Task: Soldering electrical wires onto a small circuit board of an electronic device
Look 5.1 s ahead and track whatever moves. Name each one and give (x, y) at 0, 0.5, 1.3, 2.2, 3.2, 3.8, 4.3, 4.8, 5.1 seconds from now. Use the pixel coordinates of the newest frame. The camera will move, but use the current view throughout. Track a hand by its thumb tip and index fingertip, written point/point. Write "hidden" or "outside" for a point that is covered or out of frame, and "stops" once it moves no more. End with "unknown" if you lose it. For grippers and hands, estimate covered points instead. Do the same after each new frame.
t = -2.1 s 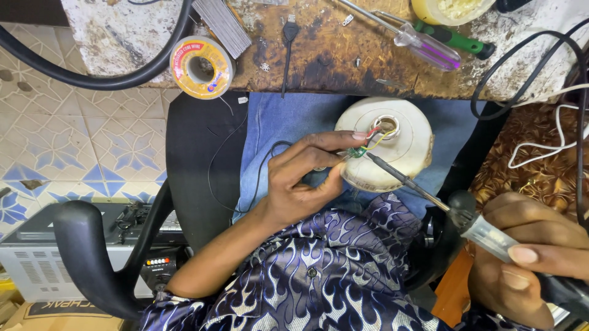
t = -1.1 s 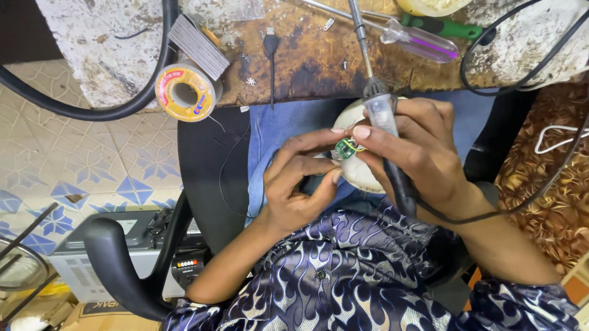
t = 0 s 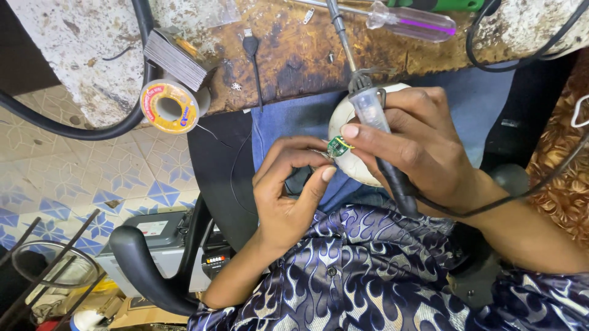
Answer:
soldering iron: (369, 109) (366, 107) (367, 113) (365, 111) outside hidden hidden hidden hidden
small green circuit board: (338, 146) (336, 146) (336, 150) (337, 151) (327, 106) stops
white light bulb housing: (364, 140) (364, 138) (366, 139) (362, 138) (383, 146) stops
thin black wire: (320, 154) (296, 163) (299, 185) (318, 153) (309, 197) (317, 217) (312, 210) (310, 211) (299, 210)
left hand: (327, 167)/(327, 163) (318, 156)/(317, 156) (321, 153)/(324, 149) (326, 166)/(326, 154) (286, 108)/(292, 105) (298, 114)/(302, 113) (300, 107)/(301, 106) (298, 109)/(300, 104) (290, 112)/(288, 112)
right hand: (350, 135)/(354, 129) (346, 137)/(352, 126) (350, 151)/(351, 133) (341, 152)/(352, 134) outside/(569, 208) outside unknown

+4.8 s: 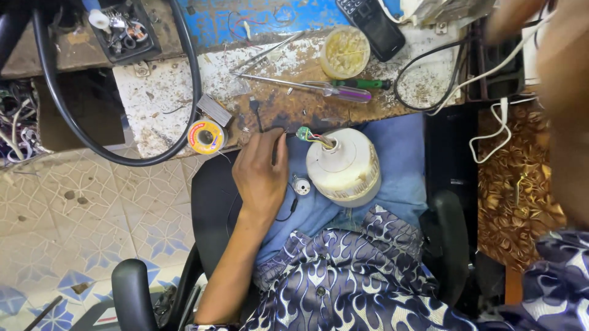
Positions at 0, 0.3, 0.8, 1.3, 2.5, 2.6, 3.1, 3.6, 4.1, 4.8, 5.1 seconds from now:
thin black wire: (293, 207) (285, 205) (274, 133) hidden (278, 132) (278, 132) (277, 133) hidden hidden (279, 194) (279, 194)
small metal blade: hidden hidden (325, 126) (340, 126) (286, 129) stops
left hand: (282, 136)/(283, 133) (277, 138)/(276, 137) (273, 138)/(271, 143) (276, 141)/(271, 148) (277, 136)/(269, 140) stops

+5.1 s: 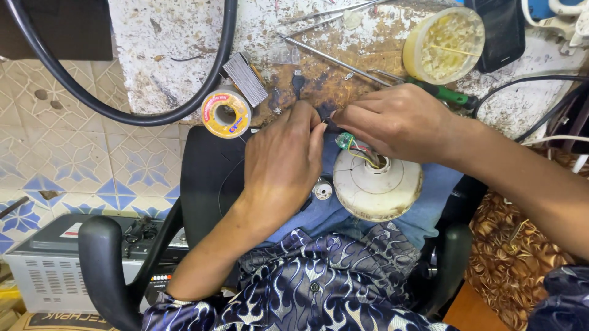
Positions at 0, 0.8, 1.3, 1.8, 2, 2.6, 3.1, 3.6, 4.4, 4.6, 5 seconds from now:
small green circuit board: (345, 141) (345, 141) (345, 141) (345, 141) (345, 141) (345, 141) (345, 141) (345, 141) (348, 134) (348, 138) (347, 165)
thin black wire: (306, 202) (306, 204) (305, 206) (307, 205) (306, 205) (305, 207) (306, 208) (307, 208) (315, 205) (318, 208) (327, 180)
small metal blade: (329, 118) hidden hidden hidden hidden hidden hidden hidden (362, 103) stops
left hand: (321, 126)/(312, 130) (321, 127)/(311, 129) (319, 128)/(311, 131) (321, 129)/(313, 133) (320, 129)/(312, 133) (319, 129)/(312, 132) (323, 131)/(315, 135) (322, 139)/(321, 138) (323, 148)/(319, 151) (328, 157)/(323, 156) (343, 179)/(339, 183)
right hand: (342, 127)/(344, 122) (346, 124)/(341, 123) (345, 124)/(343, 124) (340, 124)/(351, 125) (338, 125)/(352, 124) (343, 130)/(342, 129) (344, 130)/(338, 126) (357, 123)/(347, 118) (351, 168)/(367, 138) (355, 163)/(361, 146) (370, 163)/(362, 161)

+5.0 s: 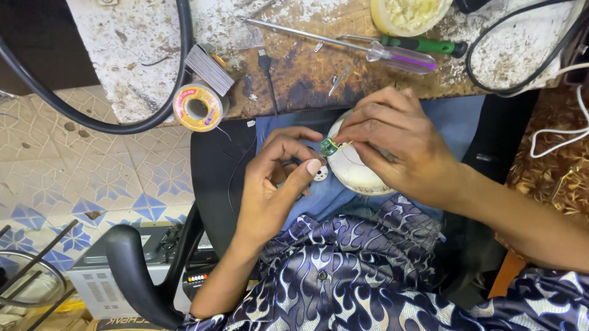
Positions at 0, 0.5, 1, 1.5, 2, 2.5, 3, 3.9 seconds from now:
small green circuit board: (329, 147) (340, 155) (345, 156) (340, 151) (339, 149) (334, 146) (336, 144) (342, 162)
white light bulb housing: (366, 156) (366, 156) (363, 152) (364, 148) (366, 140) (363, 152) (374, 162) (371, 161)
thin black wire: (302, 165) (327, 159) (336, 158) (333, 159) (334, 159) (325, 156) (320, 205) (321, 214)
left hand: (317, 162)/(316, 166) (329, 170)/(321, 174) (339, 166)/(331, 171) (337, 172)/(333, 167) (338, 168)/(333, 159) (330, 158)/(326, 154) (334, 163)/(329, 163) (321, 178)/(319, 171)
right hand: (346, 141)/(337, 140) (353, 139)/(344, 147) (355, 149)/(340, 142) (338, 157)/(348, 153) (344, 144)/(359, 155) (351, 153)/(355, 144) (373, 168)/(376, 149) (361, 148)/(349, 143)

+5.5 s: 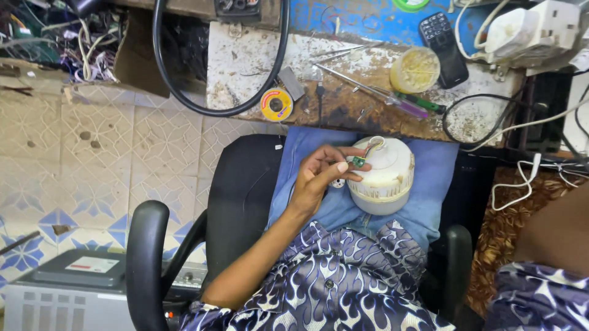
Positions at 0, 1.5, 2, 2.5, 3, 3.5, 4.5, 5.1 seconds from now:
soldering iron: hidden (334, 163) (334, 163) (382, 165) (459, 182) (442, 170) (436, 168) (434, 167)

